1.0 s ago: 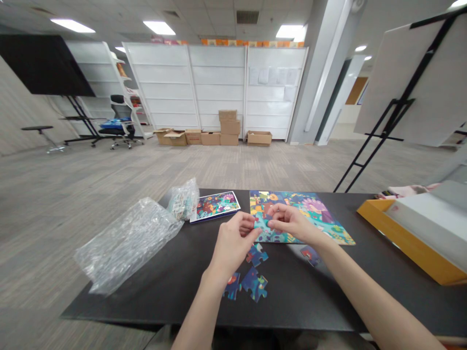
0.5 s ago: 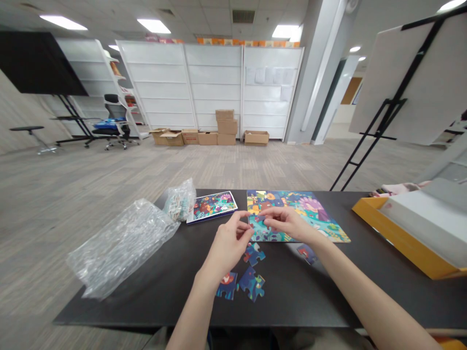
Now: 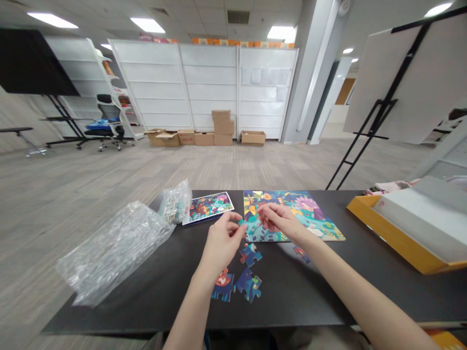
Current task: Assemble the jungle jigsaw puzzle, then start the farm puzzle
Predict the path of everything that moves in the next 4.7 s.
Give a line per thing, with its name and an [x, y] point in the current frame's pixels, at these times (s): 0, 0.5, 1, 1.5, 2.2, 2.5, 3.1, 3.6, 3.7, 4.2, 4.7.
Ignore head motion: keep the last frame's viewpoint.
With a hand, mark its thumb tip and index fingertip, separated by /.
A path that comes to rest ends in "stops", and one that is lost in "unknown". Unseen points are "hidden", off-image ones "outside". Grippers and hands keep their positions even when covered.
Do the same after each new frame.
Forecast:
teal jigsaw piece: [250, 226] [245, 225] [243, 227] [242, 225] [243, 225] [244, 223] [246, 227] [223, 231] [220, 238] [215, 240] [215, 240]
left hand: [247, 225]/[242, 222] [242, 229]/[236, 227] [239, 229]/[237, 225] [236, 224]/[235, 220] [233, 223]/[236, 219] [237, 227]/[237, 217] [240, 228]/[239, 223] [216, 227]/[219, 227] [212, 232]/[217, 232] [225, 298]/[230, 263] [220, 293]/[222, 274]
right hand: [261, 211]/[258, 215] [249, 227]/[249, 224] [247, 231]/[247, 220] [245, 233]/[246, 229] [246, 234]/[245, 229] [247, 232]/[247, 228] [249, 227]/[249, 223] [251, 246]/[248, 242] [252, 252]/[249, 249] [253, 248]/[251, 246] [252, 249]/[251, 246]

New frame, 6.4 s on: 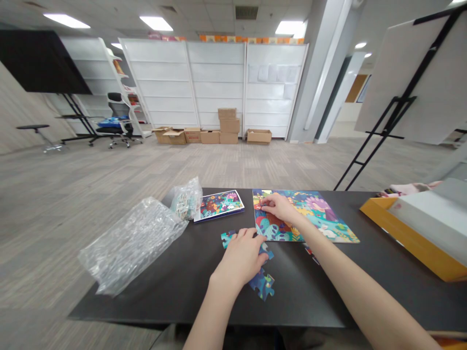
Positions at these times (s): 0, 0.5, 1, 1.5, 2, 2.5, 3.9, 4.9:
dark blue jigsaw piece with red and teal tabs: [266, 252] [266, 252] [266, 252] [265, 254] [265, 252] [246, 248] hidden hidden
dark blue jigsaw piece with green and yellow motif: [263, 283] [263, 283] [263, 283] [263, 283] [263, 283] [263, 283] [272, 257] [270, 201]
left hand: [266, 256]/[267, 240] [266, 256]/[267, 240] [261, 248]/[260, 239] [253, 254]/[250, 253] [265, 257]/[258, 250] [243, 254]/[240, 248] [265, 254]/[270, 249] [263, 250]/[262, 242]
right hand: [261, 208]/[261, 207] [265, 208]/[263, 210] [263, 209]/[263, 211] [276, 207]/[273, 209] [279, 209]/[277, 211] [281, 207]/[280, 211] [275, 225]/[273, 229] [270, 205]/[273, 203]

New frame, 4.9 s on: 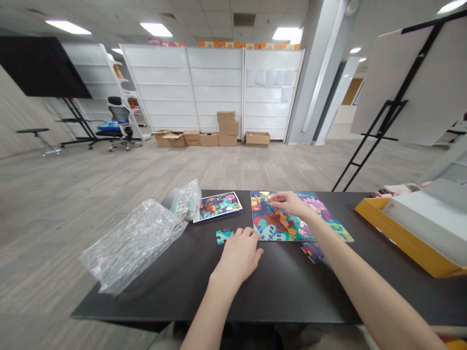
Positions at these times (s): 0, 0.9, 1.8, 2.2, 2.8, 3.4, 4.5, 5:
dark blue jigsaw piece with green and yellow motif: [267, 202] [256, 197] stops
left hand: [261, 250]/[259, 243] [262, 252]/[259, 243] [262, 253]/[259, 244] [262, 253]/[259, 244] [263, 254]/[259, 245] [262, 253]/[259, 244] [273, 232]/[262, 215] [273, 230]/[261, 214]
right hand: [268, 206]/[270, 204] [258, 199]/[258, 198] [257, 205]/[257, 200] [257, 206]/[257, 200] [259, 201]/[259, 198] [258, 197]/[261, 196] [258, 206]/[257, 199] [258, 203]/[258, 201]

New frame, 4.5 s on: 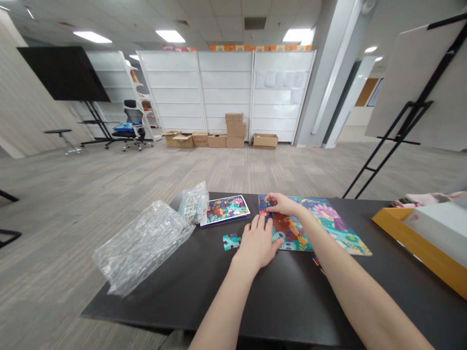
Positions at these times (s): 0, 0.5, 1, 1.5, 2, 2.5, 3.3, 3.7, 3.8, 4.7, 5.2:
dark blue jigsaw piece with green and yellow motif: [264, 201] [265, 201] [265, 201] [264, 201] [269, 186] [294, 203] [280, 238] [276, 244] [277, 240] [276, 234] [276, 226]
left hand: [283, 239]/[271, 220] [283, 237]/[269, 219] [284, 237]/[270, 220] [285, 238]/[270, 220] [284, 237]/[270, 220] [286, 234]/[273, 216] [282, 235]/[276, 226] [283, 239]/[274, 231] [280, 236]/[273, 230] [273, 237]/[269, 225] [276, 234]/[272, 230]
right hand: [266, 210]/[266, 203] [266, 207]/[267, 206] [266, 206]/[265, 204] [265, 204]/[264, 202] [268, 185]/[271, 185] [294, 203]/[297, 200] [281, 252]/[283, 250] [281, 247]/[281, 244] [280, 243]/[281, 243] [280, 230]/[283, 237] [281, 226]/[278, 221]

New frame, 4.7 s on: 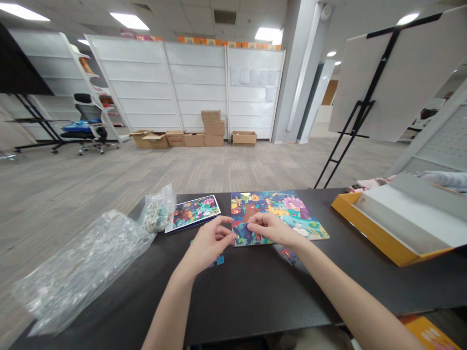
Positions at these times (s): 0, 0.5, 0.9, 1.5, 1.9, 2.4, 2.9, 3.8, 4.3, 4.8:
dark blue jigsaw piece with green and yellow motif: [242, 232] [242, 224] [241, 224] [251, 191] [247, 193] [249, 195] [248, 196] [247, 198] stops
left hand: [238, 236]/[236, 224] [241, 233]/[240, 228] [238, 231]/[238, 228] [232, 236]/[236, 232] [234, 238]/[236, 233] [236, 238]/[238, 234] [236, 238]/[236, 235] stops
right hand: [245, 228]/[250, 234] [246, 224]/[246, 219] [245, 222]/[244, 217] [249, 191]/[253, 188] [244, 192]/[248, 190] [246, 194]/[247, 192] [245, 195]/[247, 194] [244, 198]/[247, 195] [245, 198]/[245, 193] [242, 200]/[239, 194]

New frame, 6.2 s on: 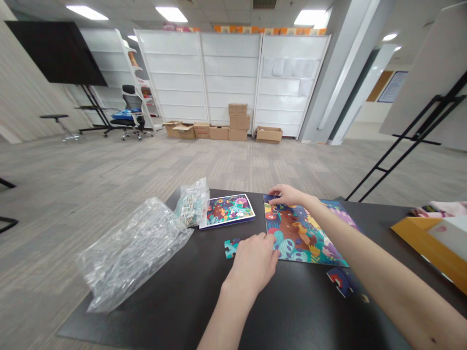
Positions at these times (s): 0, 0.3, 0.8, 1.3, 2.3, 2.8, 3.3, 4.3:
left hand: [277, 251]/[275, 247] [277, 251]/[275, 246] [274, 251]/[272, 247] [274, 250]/[271, 246] [272, 241]/[271, 238] [275, 200]/[275, 195] [270, 202]/[272, 199] [267, 203]/[269, 198]

